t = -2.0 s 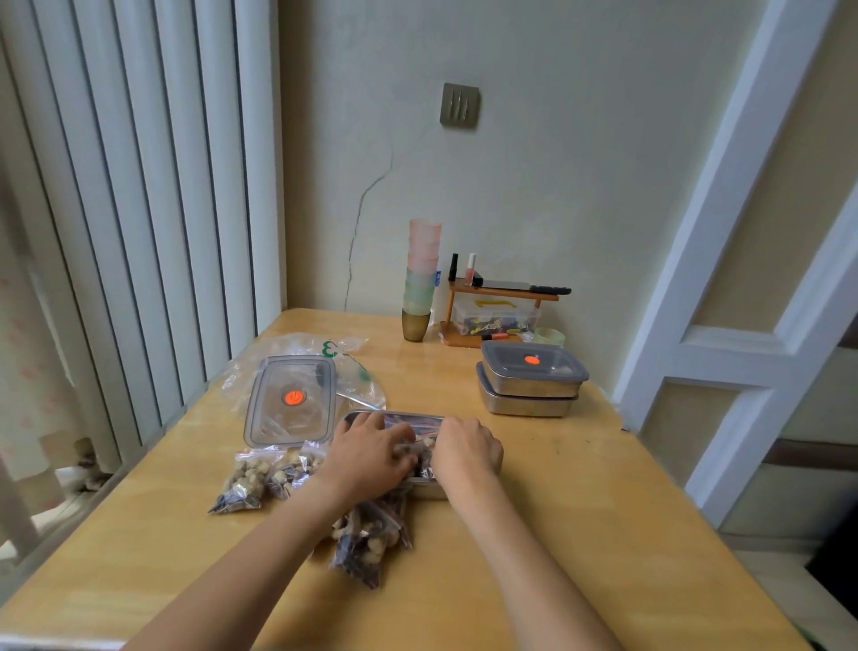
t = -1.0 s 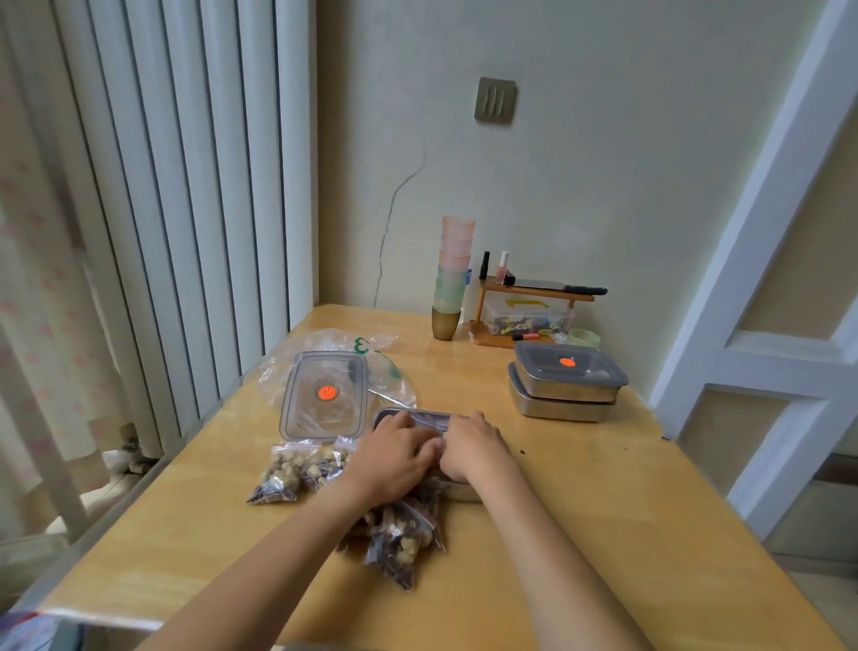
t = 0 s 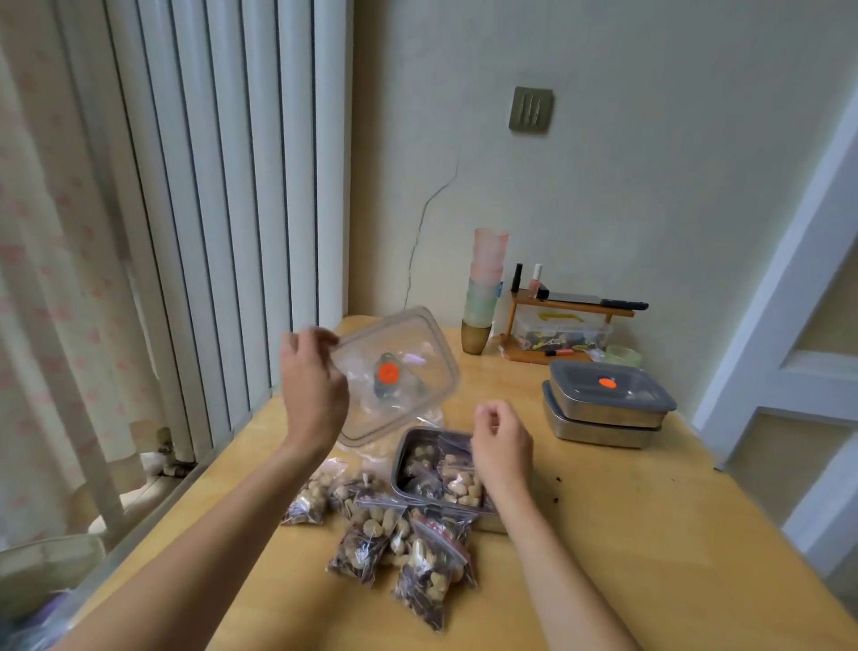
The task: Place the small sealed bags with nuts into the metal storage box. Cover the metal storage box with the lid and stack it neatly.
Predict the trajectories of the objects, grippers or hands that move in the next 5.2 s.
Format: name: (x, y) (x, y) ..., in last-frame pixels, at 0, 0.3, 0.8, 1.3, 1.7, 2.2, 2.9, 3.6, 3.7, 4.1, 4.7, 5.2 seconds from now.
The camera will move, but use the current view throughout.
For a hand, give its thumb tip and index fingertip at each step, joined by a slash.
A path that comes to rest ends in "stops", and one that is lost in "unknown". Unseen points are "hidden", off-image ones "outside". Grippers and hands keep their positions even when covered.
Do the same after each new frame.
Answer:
metal storage box: (453, 483) (453, 483) (477, 504) (477, 506) (473, 507) (482, 496) (485, 502) (493, 497) (490, 485) (497, 431) (502, 412) (491, 413)
clear lid with orange valve: (389, 375) (451, 434) (461, 465) (464, 465) (464, 460) (475, 458) (477, 462) (487, 459) (486, 447) (491, 405) (492, 392) (493, 393)
metal storage box: (606, 405) (606, 405) (606, 405) (606, 405) (606, 405) (606, 405) (606, 405) (606, 405) (606, 405) (623, 405) (601, 417) (571, 495)
clear lid with orange valve: (609, 384) (609, 384) (609, 384) (609, 384) (609, 384) (609, 384) (609, 384) (609, 384) (609, 384) (610, 381) (603, 396) (570, 471)
left hand: (319, 353)/(334, 341) (406, 386)/(417, 393) (416, 429)/(406, 429) (437, 432)/(416, 427) (424, 425)/(415, 420) (435, 420)/(431, 412) (464, 430)/(469, 401) (481, 502)/(492, 433) (484, 484)/(498, 429) (480, 423)/(503, 388) (520, 410)/(518, 371) (513, 471)/(510, 474)
right hand: (482, 407)/(472, 418) (534, 392)/(511, 403) (522, 453)/(518, 440) (504, 435)/(510, 443) (512, 430)/(513, 422) (519, 432)/(517, 431) (483, 433)/(483, 410) (517, 446)/(533, 433) (519, 442)/(532, 427) (578, 410)/(570, 400) (574, 415)/(575, 400) (536, 504)/(525, 479)

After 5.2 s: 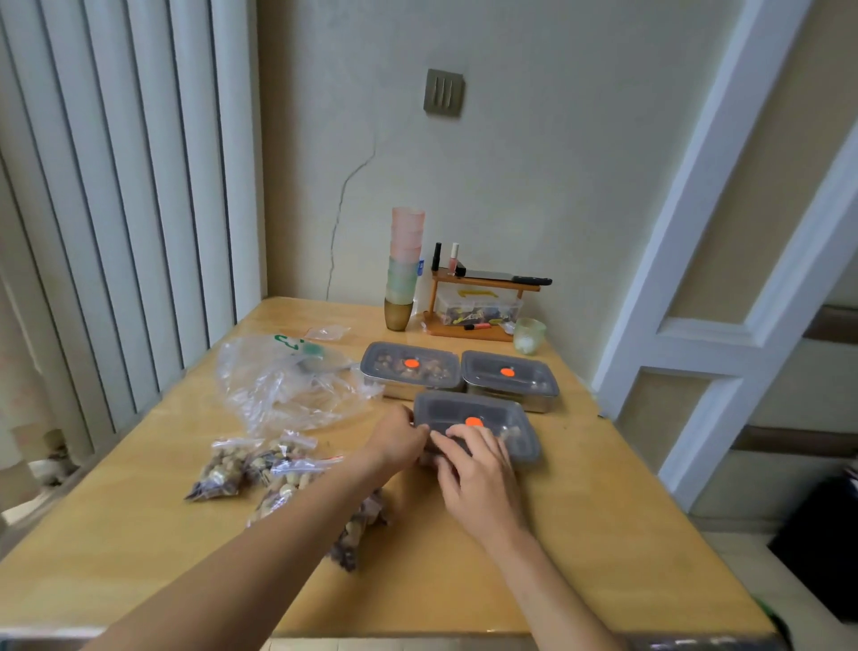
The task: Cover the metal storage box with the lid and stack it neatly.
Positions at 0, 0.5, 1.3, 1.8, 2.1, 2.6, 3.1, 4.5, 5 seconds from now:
metal storage box: (476, 444) (468, 458) (465, 453) (437, 449) (433, 446) (429, 469) (429, 469) (446, 465) (436, 455)
clear lid with orange valve: (475, 424) (465, 429) (469, 418) (517, 370) (509, 367) stops
small sealed bag of nuts: (355, 533) (355, 533) (355, 533) (355, 533) (355, 533) (355, 533) (387, 427) (442, 447) (416, 444)
left hand: (426, 430)/(424, 433) (479, 441)/(434, 378) (449, 369)/(432, 359) (385, 414)/(407, 403) (384, 410)/(396, 403) (347, 426)/(329, 442) (331, 423)/(333, 432) (412, 430)/(426, 435) (396, 412)/(393, 408)
right hand: (445, 455)/(436, 435) (491, 400)/(503, 407) (516, 382)/(513, 387) (556, 399)/(552, 395) (545, 394)/(554, 404) (337, 460)/(358, 462) (390, 386)/(391, 408) (456, 421)/(458, 430) (432, 425)/(454, 426)

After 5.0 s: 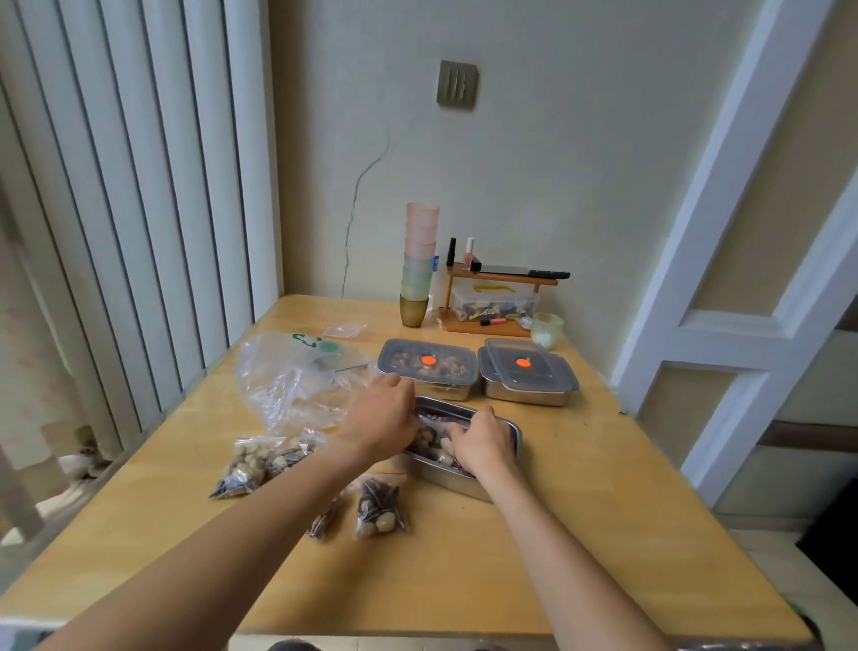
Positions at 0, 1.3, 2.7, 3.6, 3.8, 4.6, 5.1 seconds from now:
metal storage box: (456, 454) (448, 462) (448, 462) (456, 452) (450, 450) (451, 467) (454, 476)
clear lid with orange valve: (524, 364) (524, 364) (524, 364) (524, 353) (487, 348) (452, 435) (454, 437)
small sealed bag of nuts: (379, 507) (436, 414) (464, 454) (479, 452) (479, 452) hidden hidden
left hand: (415, 410)/(412, 406) (428, 385)/(414, 391) (443, 448)/(455, 432) (437, 438)/(452, 428) (387, 376)/(401, 377) (403, 411)/(387, 424) (448, 415)/(439, 400)
right hand: (451, 423)/(473, 424) (444, 403)/(442, 419) (472, 424)/(482, 440) (530, 383)/(526, 387) (528, 380)/(519, 383) (510, 435)/(517, 430) (459, 417)/(463, 404)

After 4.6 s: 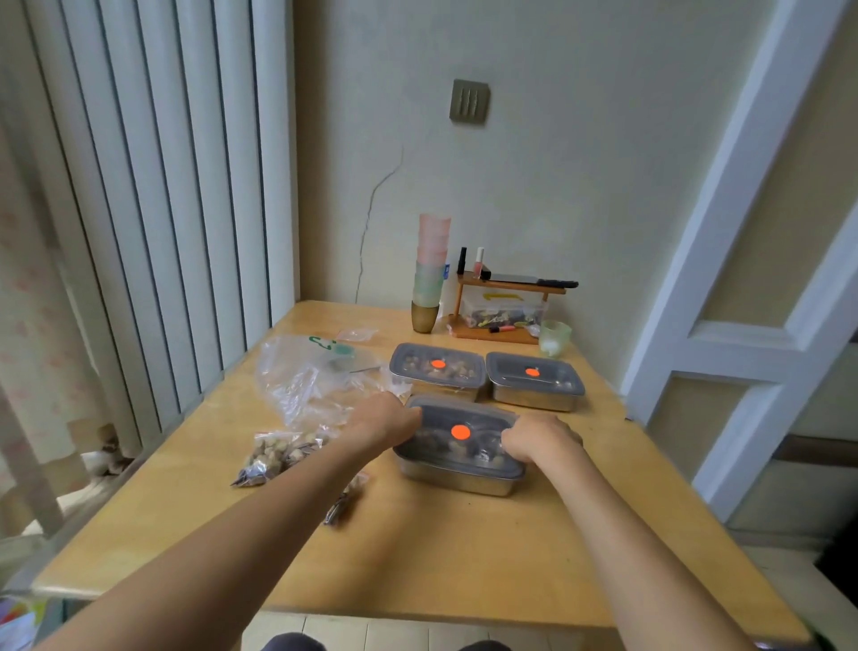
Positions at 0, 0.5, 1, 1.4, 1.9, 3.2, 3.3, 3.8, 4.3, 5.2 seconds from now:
metal storage box: (459, 464) (461, 474) (461, 474) (461, 474) (458, 472) (437, 359) stops
clear lid with orange valve: (460, 434) (462, 436) (460, 439) (461, 438) (459, 439) (437, 338) stops
metal storage box: (534, 393) (534, 393) (534, 393) (534, 393) (534, 393) (534, 393) (534, 393) (536, 401) (528, 418) (459, 472)
clear lid with orange valve: (532, 373) (532, 373) (532, 373) (532, 373) (532, 373) (532, 373) (532, 373) (538, 384) (533, 400) (458, 440)
left hand: (413, 410)/(398, 422) (456, 415)/(448, 401) (459, 419)/(445, 391) (460, 421)/(447, 392) (447, 413)/(439, 388) (434, 346)/(419, 329) (434, 345)/(420, 328) (415, 344)/(399, 330) (425, 404)/(427, 389) (449, 417)/(440, 411)
right hand: (516, 435)/(523, 432) (466, 417)/(471, 405) (468, 421)/(465, 399) (467, 420)/(466, 399) (473, 416)/(473, 397) (470, 332)/(467, 330) (500, 333)/(497, 334) (511, 401)/(528, 387) (549, 418)/(538, 416) (491, 406)/(503, 408)

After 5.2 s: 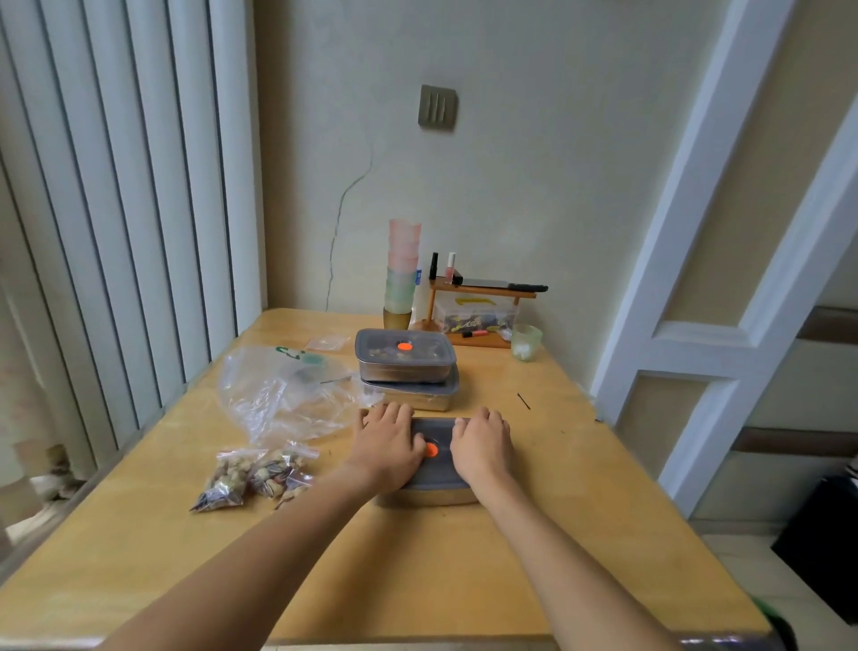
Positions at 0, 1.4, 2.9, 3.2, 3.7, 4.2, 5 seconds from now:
metal storage box: (433, 483) (409, 470) (409, 470) (409, 470) (409, 470) (409, 470) (421, 462)
clear lid with orange valve: (432, 450) (507, 435) stops
small sealed bag of nuts: (294, 507) (294, 507) (380, 459) (377, 466) (377, 466) hidden hidden
small sealed bag of nuts: (225, 482) (225, 482) (297, 440) (392, 430) (411, 446) (419, 450) (434, 451)
left hand: (422, 428)/(413, 421) (313, 405)/(317, 407) (289, 429)/(288, 456) (359, 399)/(354, 423) (403, 389)/(397, 410) (403, 442)/(417, 419) (368, 434)/(364, 420)
right hand: (465, 414)/(476, 416) (491, 428)/(517, 413) (395, 413)/(393, 438) (402, 401)/(400, 416) (431, 404)/(429, 422) (421, 427)/(434, 429) (500, 433)/(533, 435)

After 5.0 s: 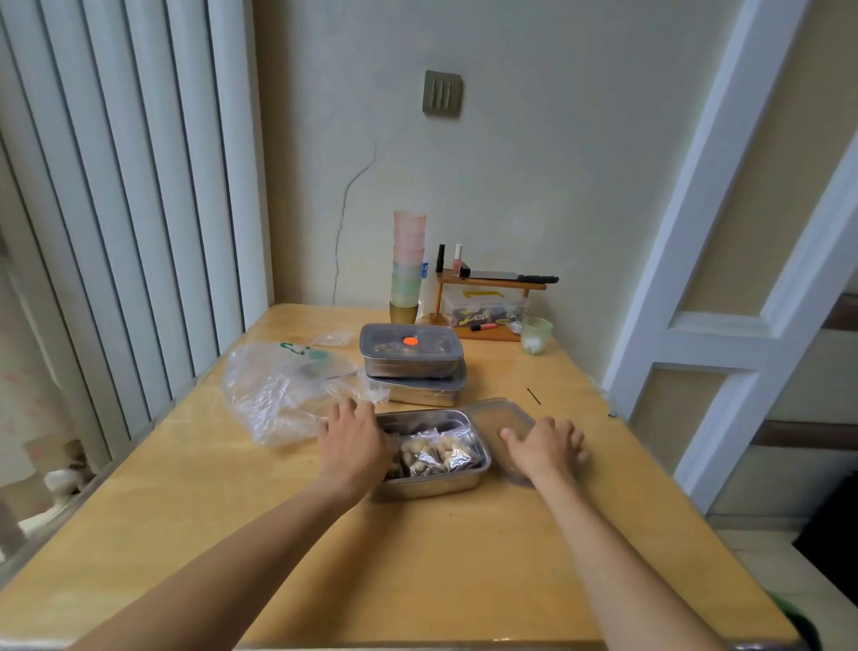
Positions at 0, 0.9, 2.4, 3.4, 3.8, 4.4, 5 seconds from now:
metal storage box: (426, 460) (419, 470) (419, 470) (419, 470) (420, 470) (417, 466) (413, 337)
clear lid with orange valve: (516, 436) (413, 453) (419, 433) (419, 439) (419, 439) (418, 435) (413, 313)
left hand: (372, 431)/(369, 417) (386, 412)/(385, 401) (363, 391)/(351, 399) (401, 414)/(375, 404) (378, 407)/(383, 413) (374, 441)/(365, 454) (379, 316)/(375, 303)
right hand: (509, 430)/(544, 431) (429, 404)/(430, 397) (466, 389)/(466, 409) (421, 395)/(448, 397) (423, 399)/(442, 397) (443, 423)/(460, 417) (443, 314)/(454, 304)

